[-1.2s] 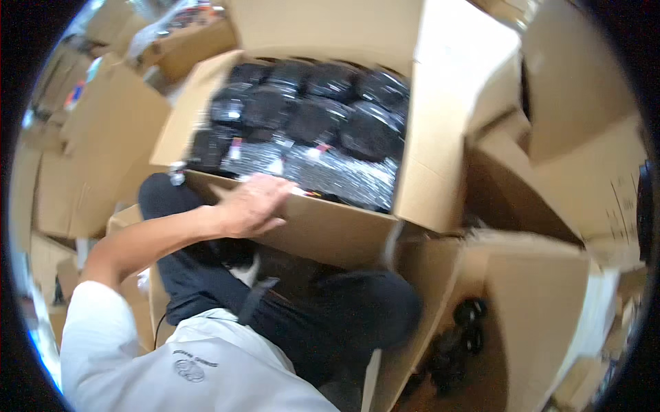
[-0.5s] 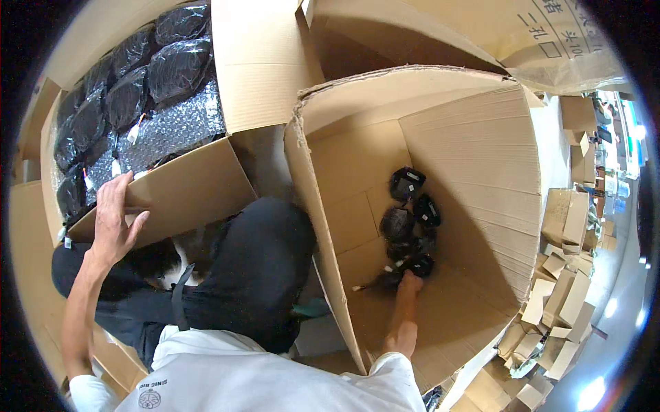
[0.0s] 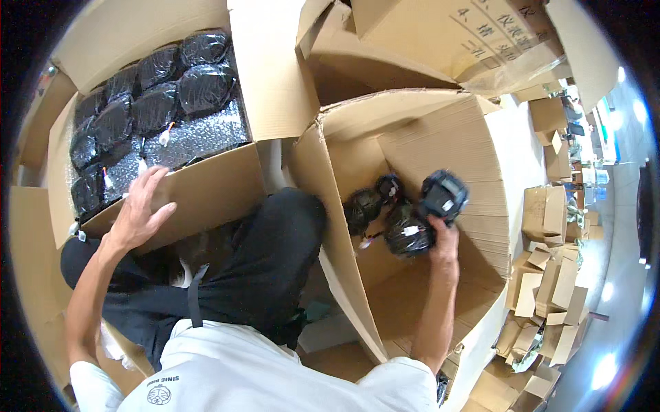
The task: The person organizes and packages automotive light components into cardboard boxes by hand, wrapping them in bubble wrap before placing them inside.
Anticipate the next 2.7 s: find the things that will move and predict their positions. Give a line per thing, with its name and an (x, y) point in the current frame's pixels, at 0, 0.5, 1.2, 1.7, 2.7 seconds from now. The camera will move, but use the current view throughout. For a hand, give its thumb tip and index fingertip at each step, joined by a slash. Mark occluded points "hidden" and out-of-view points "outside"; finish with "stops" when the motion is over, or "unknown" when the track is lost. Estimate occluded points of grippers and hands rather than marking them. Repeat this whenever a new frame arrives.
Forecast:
black plastic-wrapped light unit: (444, 195) (318, 43) (164, 126) (128, 160) (128, 160)
black plastic-wrapped light unit: (408, 233) (240, 209) (59, 222) (142, 140) (175, 134)
left hand: (168, 208)/(162, 170) (246, 232)/(261, 179) (56, 223)/(64, 207) (124, 184)/(128, 164) (193, 185)/(190, 166)
right hand: (431, 215)/(434, 205) (322, 101)/(327, 88) (119, 191)/(122, 170) (172, 104)/(168, 114) (412, 198)/(415, 199)

